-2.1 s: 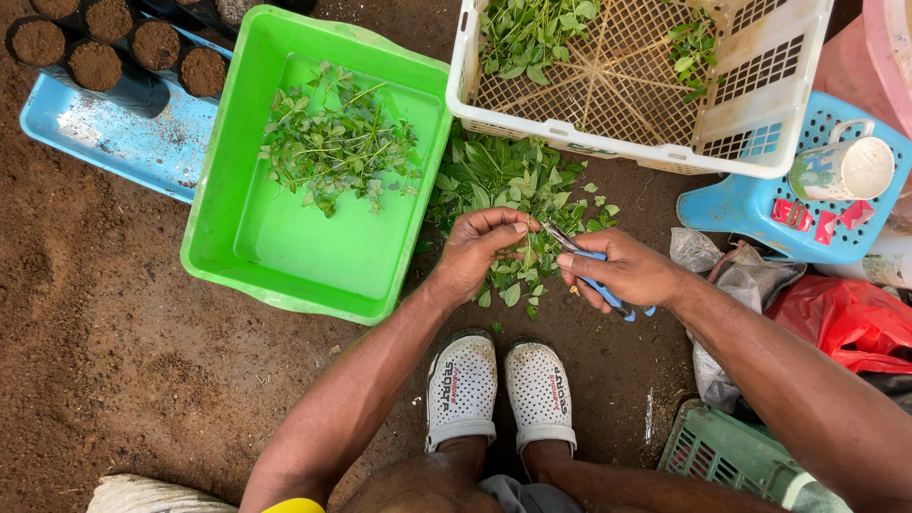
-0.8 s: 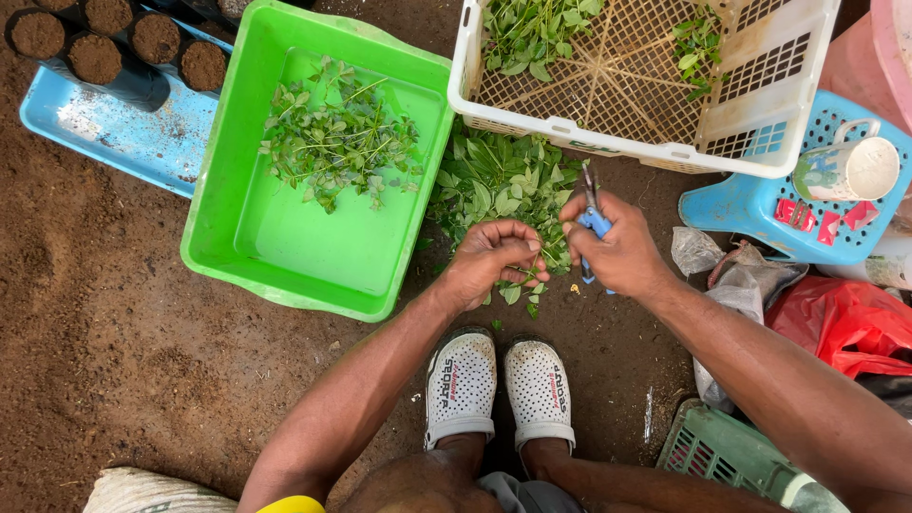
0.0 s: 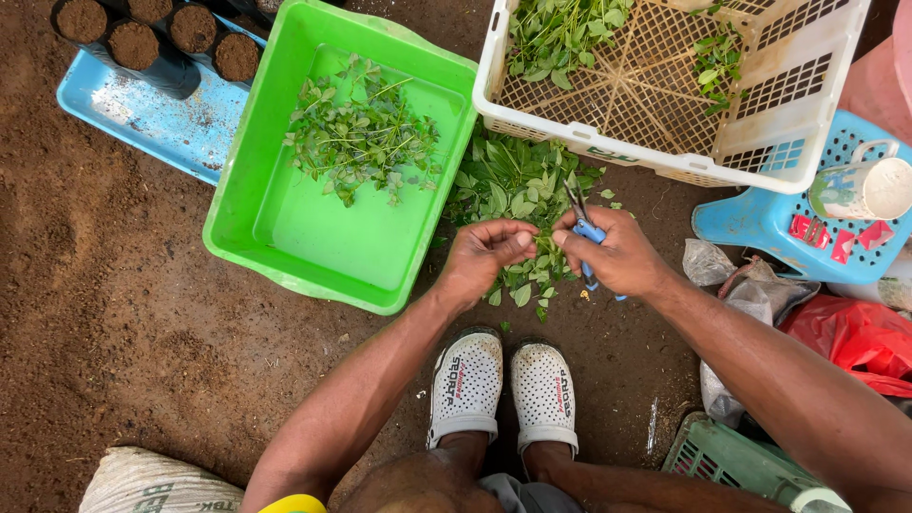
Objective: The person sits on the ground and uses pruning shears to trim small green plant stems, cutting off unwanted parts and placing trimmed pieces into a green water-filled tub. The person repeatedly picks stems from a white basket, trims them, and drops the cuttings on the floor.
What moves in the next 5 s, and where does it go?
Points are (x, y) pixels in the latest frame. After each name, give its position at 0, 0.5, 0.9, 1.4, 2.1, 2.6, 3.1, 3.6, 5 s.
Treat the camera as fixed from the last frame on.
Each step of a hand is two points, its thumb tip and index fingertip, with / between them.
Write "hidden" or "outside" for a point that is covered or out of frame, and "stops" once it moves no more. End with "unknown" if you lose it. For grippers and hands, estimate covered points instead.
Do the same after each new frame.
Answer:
blue-handled pruning shears: (587, 234) (558, 253) (551, 245) (550, 248) (568, 229) (569, 243) (589, 246) (608, 232) (600, 227)
small leafy stem: (544, 244) (514, 214) (517, 220) (516, 223) (470, 218) hidden hidden hidden hidden
long stem with broad leaves: hidden hidden hidden hidden hidden hidden hidden (597, 230) (563, 229)
left hand: (527, 236)/(537, 227) (482, 213)/(495, 202) (489, 221)/(503, 212) (486, 222)/(502, 214) (451, 214)/(464, 203) (458, 221)/(465, 214) (506, 249)/(505, 241) (510, 250)/(507, 240) (563, 247)/(551, 232)
right hand: (561, 239)/(559, 236) (539, 263)/(539, 258) (532, 255)/(540, 249) (533, 261)/(538, 250) (555, 245)/(554, 240) (565, 261)/(560, 241) (580, 258)/(572, 242) (587, 247)/(586, 242) (570, 237)/(575, 232)

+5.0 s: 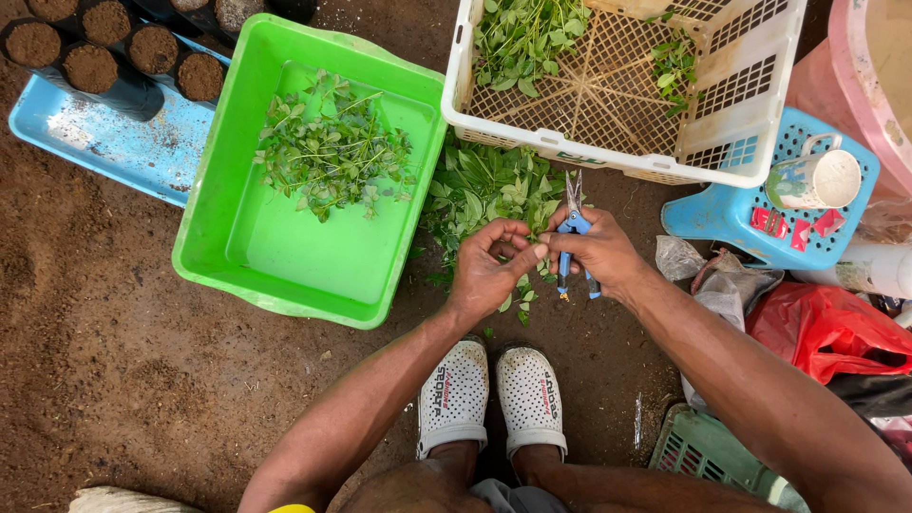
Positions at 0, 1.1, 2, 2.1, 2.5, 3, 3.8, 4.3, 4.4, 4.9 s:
blue-handled pruning shears: (574, 228) (579, 223) (554, 230) (553, 231) (557, 229) (535, 268) stops
long stem with broad leaves: (539, 232) (540, 218) (488, 214) (485, 214) (488, 211) (456, 205) (453, 210) stops
left hand: (540, 250)/(528, 236) (531, 252)/(530, 245) (517, 242)/(519, 239) (520, 244)/(520, 241) (509, 233)/(513, 226) (488, 215)/(491, 210) (494, 216)/(493, 205) stops
right hand: (546, 240)/(551, 234) (546, 230)/(544, 225) (525, 238)/(536, 232) (525, 240)/(533, 236) (528, 233)/(533, 228) (517, 248)/(516, 271) stops

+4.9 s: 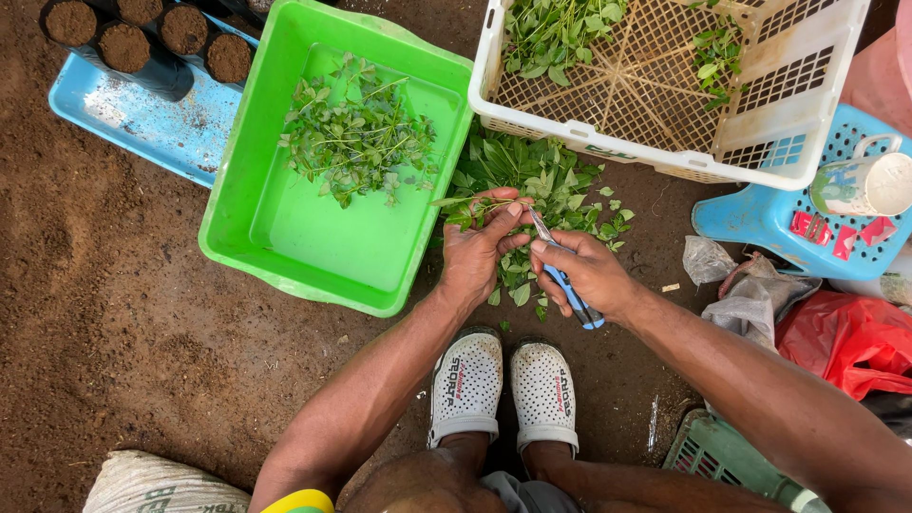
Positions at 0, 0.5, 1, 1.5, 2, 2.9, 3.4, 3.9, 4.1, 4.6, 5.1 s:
blue-handled pruning shears: (557, 264) (570, 241) (569, 237) (564, 238) (571, 235) (591, 237) (597, 233) (575, 255) (569, 254) (605, 227) (644, 194)
long stem with broad leaves: (475, 208) (484, 213) (519, 214) (527, 216) (528, 220) (538, 234) (538, 236) (531, 242) (527, 243) (415, 184) hidden
left hand: (515, 209)/(514, 192) (506, 222)/(509, 208) (505, 239)/(506, 207) (510, 248)/(512, 218) (509, 249)/(509, 219) (511, 258)/(519, 234) (512, 264)/(521, 237) (511, 262)/(520, 234) (511, 264)/(522, 236) (415, 201)/(426, 184) (469, 175)/(472, 161)
right hand: (538, 244)/(538, 269) (550, 253)/(561, 250) (567, 244)/(580, 235) (564, 244)/(575, 235) (569, 244)/(581, 232) (587, 253)/(591, 230) (597, 243)/(600, 230) (590, 256)/(590, 245) (581, 255)/(584, 246) (595, 239)/(610, 229) (622, 206)/(629, 201)

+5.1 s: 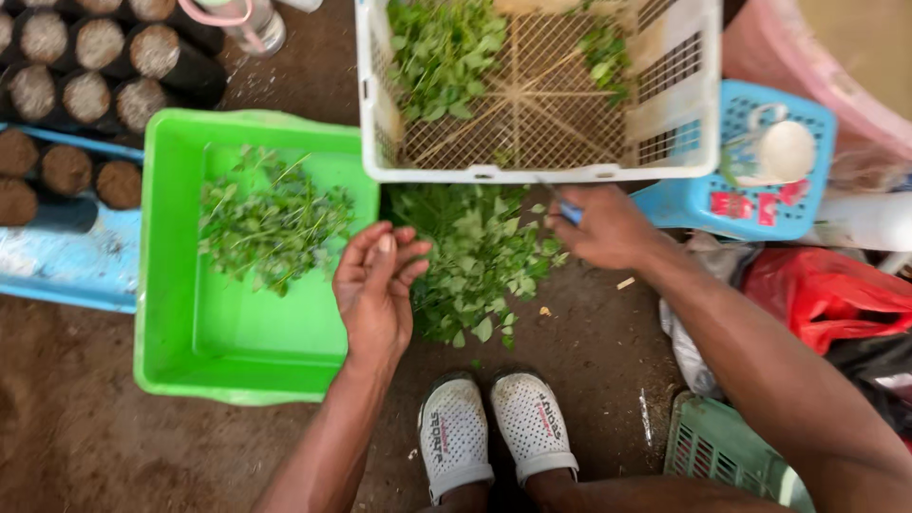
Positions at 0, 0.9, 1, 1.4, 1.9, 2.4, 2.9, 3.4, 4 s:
blue-handled pruning shears: (569, 211) (572, 237) (568, 234) (502, 253) (521, 271) (567, 273) (651, 339) stops
thin leafy sprig: hidden (467, 253) (438, 239) (448, 251) hidden hidden hidden hidden hidden
left hand: (390, 246)/(390, 230) (449, 254)/(447, 253) (429, 252)/(428, 254) (436, 261)/(445, 261) (329, 261)/(299, 251) (523, 133)/(508, 76) (608, 44)/(606, 13) (608, 37)/(595, 27) (612, 95)/(606, 55)
right hand: (551, 229)/(557, 220) (558, 253)/(553, 245) (555, 252)/(550, 243) (487, 279)/(468, 253) (539, 290)/(507, 248) (560, 287)/(567, 271) (633, 341)/(643, 328) (639, 348)/(656, 337) (636, 344)/(652, 333)

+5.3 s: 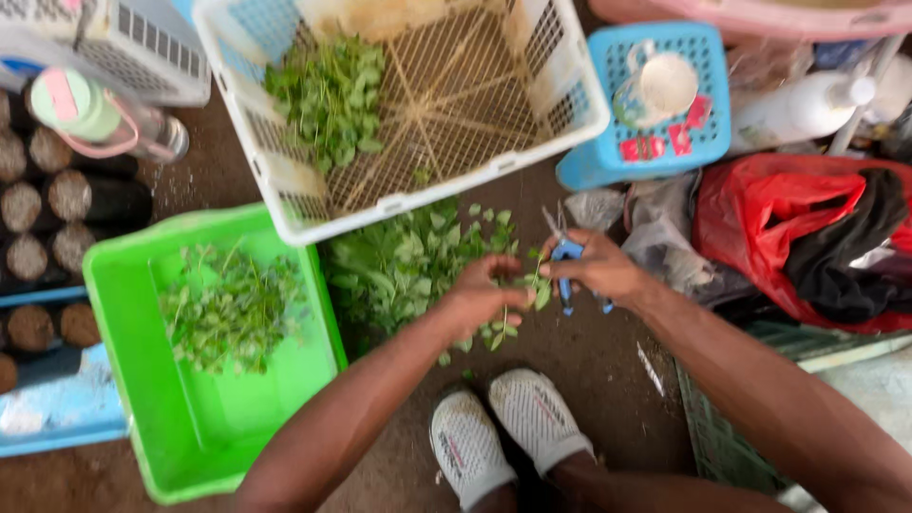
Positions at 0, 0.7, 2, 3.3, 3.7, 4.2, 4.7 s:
blue-handled pruning shears: (566, 252) (547, 278) (533, 273) (509, 280) (507, 300) (492, 302) (501, 307)
slender green stem with leaves: (524, 289) (494, 285) (461, 288) (470, 289) (448, 267) (454, 269) (435, 257)
left hand: (531, 294)/(522, 273) (451, 251)/(476, 245) (436, 284)/(447, 277) (442, 291)/(453, 285) (427, 282)/(435, 264) (437, 283)/(442, 263) (421, 284)/(426, 265)
right hand: (541, 274)/(541, 261) (522, 293)/(522, 283) (519, 283)/(526, 278) (505, 291)/(521, 278) (494, 310)/(505, 309) (479, 313)/(493, 315) (487, 315)/(501, 315)

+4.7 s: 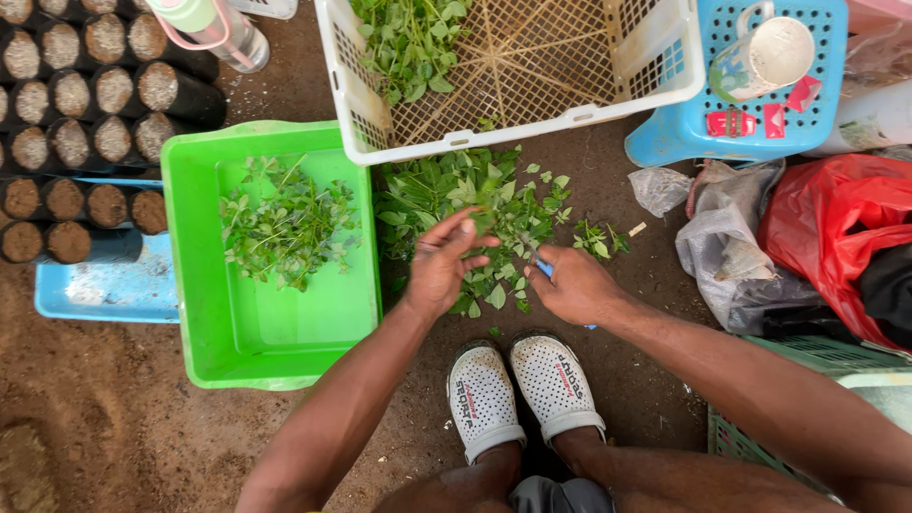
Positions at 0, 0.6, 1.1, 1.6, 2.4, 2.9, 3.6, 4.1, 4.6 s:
blue-handled pruning shears: (543, 266) (615, 244) (631, 240) (594, 256) (562, 279) (562, 278) (569, 246) stops
short branching leafy stem: hidden hidden (582, 236) (551, 243) (522, 250) (520, 254) (523, 249) (517, 251) (524, 237)
left hand: (469, 227)/(476, 210) (376, 250)/(412, 228) (510, 249)/(510, 224) (535, 242)/(541, 220) (517, 247)/(521, 229) (520, 254)/(522, 236) (511, 258)/(512, 244) stops
right hand: (528, 271)/(541, 275) (595, 264)/(607, 227) (605, 247)/(610, 240) (570, 257)/(578, 248) (541, 269)/(542, 288) (538, 269)/(541, 289) (543, 245)/(543, 253) (537, 253)/(537, 257) (537, 253)/(537, 250)

